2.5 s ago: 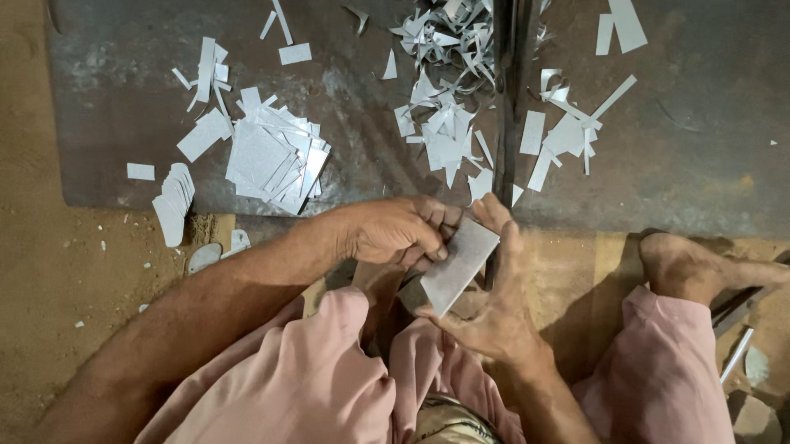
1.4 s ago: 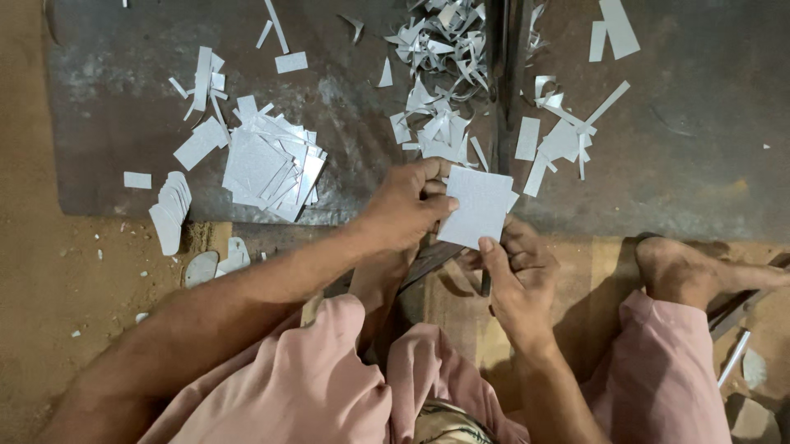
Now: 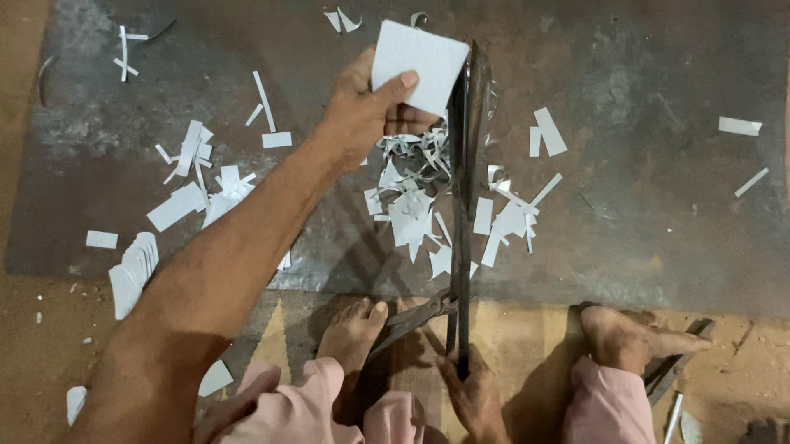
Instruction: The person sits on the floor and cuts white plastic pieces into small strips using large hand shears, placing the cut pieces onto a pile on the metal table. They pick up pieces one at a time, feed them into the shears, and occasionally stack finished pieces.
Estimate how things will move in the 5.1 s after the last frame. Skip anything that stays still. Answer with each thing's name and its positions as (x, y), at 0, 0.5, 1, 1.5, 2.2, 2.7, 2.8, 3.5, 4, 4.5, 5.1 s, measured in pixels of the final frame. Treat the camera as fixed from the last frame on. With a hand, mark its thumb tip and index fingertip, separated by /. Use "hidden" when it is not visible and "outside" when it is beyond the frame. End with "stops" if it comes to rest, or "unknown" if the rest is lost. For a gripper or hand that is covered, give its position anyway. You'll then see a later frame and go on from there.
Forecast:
white sheet piece: (417, 69) (437, 110) (439, 114) (438, 117) (435, 117) (435, 155) (434, 163) (435, 154) (434, 135) (433, 131) (434, 144)
left hand: (414, 72)/(414, 59) (440, 117)/(441, 103) (444, 124)/(443, 105) (442, 124)/(443, 105) (440, 120)/(442, 105) (439, 161)/(441, 145) (439, 168)/(441, 156) (441, 165)/(442, 148) (429, 144)/(434, 133) (429, 140)/(432, 143) (431, 150)/(437, 153)
right hand: (442, 360)/(453, 365) (453, 340)/(456, 357) (454, 347)/(456, 366) (452, 339)/(465, 325) (446, 317)/(449, 320) (452, 350)/(465, 332) (451, 368)/(471, 341) (449, 353)/(466, 323) (445, 342)/(459, 315) (448, 341)/(457, 324) (452, 358)/(461, 336)

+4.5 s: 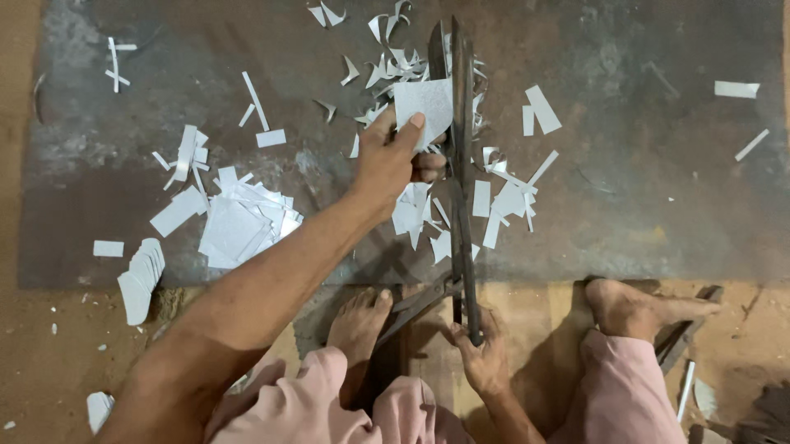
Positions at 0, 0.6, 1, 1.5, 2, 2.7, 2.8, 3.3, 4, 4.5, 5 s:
large metal hand shears: (462, 187) (461, 188) (462, 186) (461, 185) (459, 184) (456, 191) (454, 190) (458, 160) (457, 167) (459, 173) (452, 182)
white sheet piece: (423, 112) (426, 127) (428, 109) (433, 94) (435, 96) (442, 152) (447, 155) (335, 259) (326, 266) stops
left hand: (420, 122)/(424, 125) (423, 132)/(429, 135) (428, 115)/(433, 104) (437, 102)/(434, 106) (435, 104)/(437, 103) (441, 155)/(444, 155) (441, 159)/(448, 158) (341, 256)/(333, 246) (240, 252)/(209, 211) (231, 253)/(201, 214) (234, 253)/(202, 216)
right hand: (454, 325)/(462, 308) (459, 341)/(467, 319) (456, 334)/(467, 316) (450, 323)/(459, 303) (454, 311)/(467, 300) (460, 332)/(462, 343) (450, 315)/(457, 330) (451, 311)/(453, 328) (450, 312)/(451, 327) (451, 316)/(452, 330) (387, 405)/(398, 380)

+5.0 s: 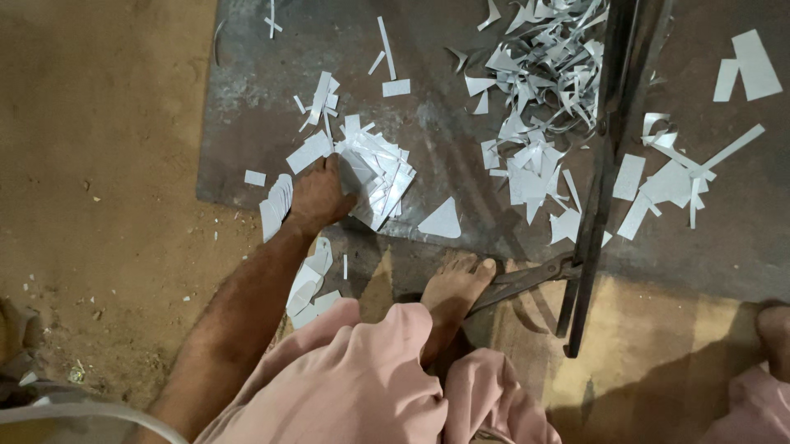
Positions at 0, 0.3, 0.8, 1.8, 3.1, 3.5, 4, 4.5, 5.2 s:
white sheet piece: (354, 175) (351, 169) (351, 173) (567, 238) (551, 291) (563, 238) (559, 226) (552, 222) (586, 1)
left hand: (352, 198)/(330, 159) (348, 198)/(326, 158) (352, 198)/(327, 160) (542, 218)/(536, 185) (541, 277)/(571, 268) (548, 228)/(554, 220) (548, 241)/(548, 229) (549, 237)/(548, 223) (585, 16)/outside
right hand: (483, 372)/(496, 352) (448, 395)/(455, 367) (445, 397)/(447, 360) (572, 265)/(573, 259) (508, 317)/(571, 246) (568, 277)/(585, 251) (567, 268)/(612, 217) (546, 266)/(600, 210) (562, 344)/(578, 377)

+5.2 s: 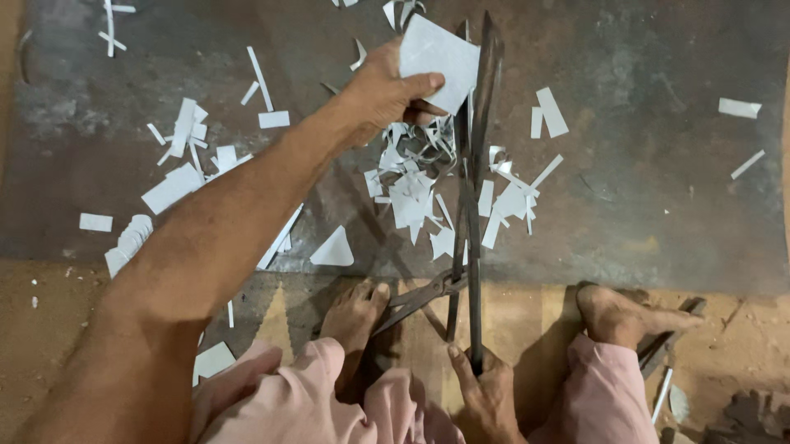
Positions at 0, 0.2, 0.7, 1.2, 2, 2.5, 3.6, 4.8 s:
white sheet piece: (439, 63) (446, 87) (447, 89) (450, 87) (451, 86) (448, 136) (448, 113) (444, 124)
left hand: (441, 76)/(436, 60) (454, 101)/(452, 84) (456, 104)/(454, 85) (458, 103)/(456, 79) (459, 101)/(458, 79) (458, 150)/(458, 134) (440, 128)/(436, 117) (444, 130)/(450, 128)
right hand: (455, 350)/(470, 377) (456, 349)/(468, 381) (455, 344)/(456, 364) (452, 336)/(467, 317) (450, 317)/(456, 307) (459, 354)/(464, 340) (451, 334)/(458, 310) (459, 348)/(465, 330)

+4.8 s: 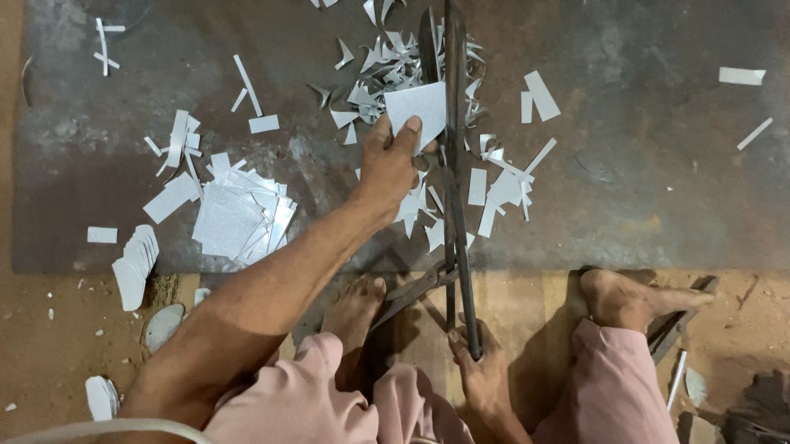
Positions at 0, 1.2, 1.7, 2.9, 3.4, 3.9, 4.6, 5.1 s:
white sheet piece: (417, 113) (424, 79) (424, 78) (431, 157) (296, 164) (330, 251) stops
left hand: (417, 119)/(425, 117) (436, 82)/(431, 86) (437, 78)/(426, 87) (431, 157)/(430, 161) (296, 161)/(293, 164) (333, 249)/(328, 235) (242, 242)/(196, 207) (227, 232)/(203, 210)
right hand: (455, 339)/(462, 321) (445, 326)/(455, 299) (445, 308)/(453, 303) (455, 343)/(466, 371) (443, 310)/(444, 317) (446, 309)/(447, 326) stops

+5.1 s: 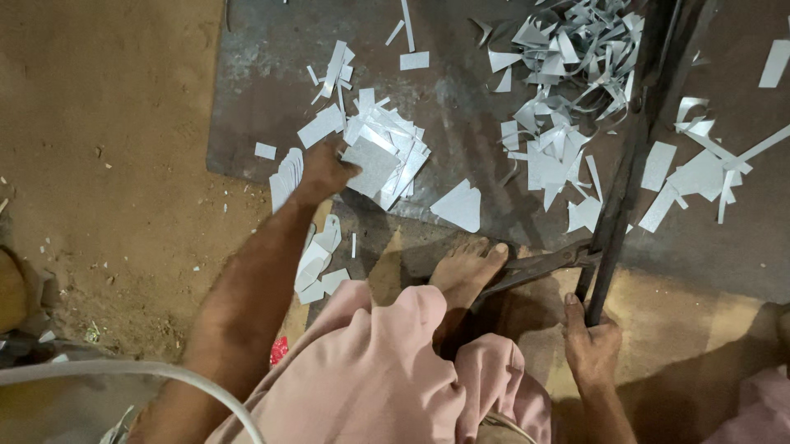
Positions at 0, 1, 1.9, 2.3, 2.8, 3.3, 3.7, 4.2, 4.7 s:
white square sheet: (369, 166) (497, 230) (520, 253) (524, 263) (524, 255) (563, 203) (572, 266) (582, 243) (583, 225)
white square sheet: hidden hidden (364, 155) (368, 146) (395, 137) (567, 200) (577, 267) (585, 244) (582, 221)
left hand: (366, 167)/(349, 143) (465, 213)/(479, 205) (507, 251)/(509, 221) (379, 173)/(347, 140) (388, 147)/(383, 137) (546, 189)/(552, 186) (559, 242)/(571, 238) (552, 230)/(567, 220) (557, 211)/(563, 190)
right hand: (570, 299)/(566, 322) (535, 246)/(533, 233) (517, 276)/(521, 270) (530, 288)/(527, 282) (530, 275)/(530, 267) (560, 237)/(599, 198) (517, 292)/(626, 222) (519, 286)/(657, 211) (587, 248)/(589, 233)

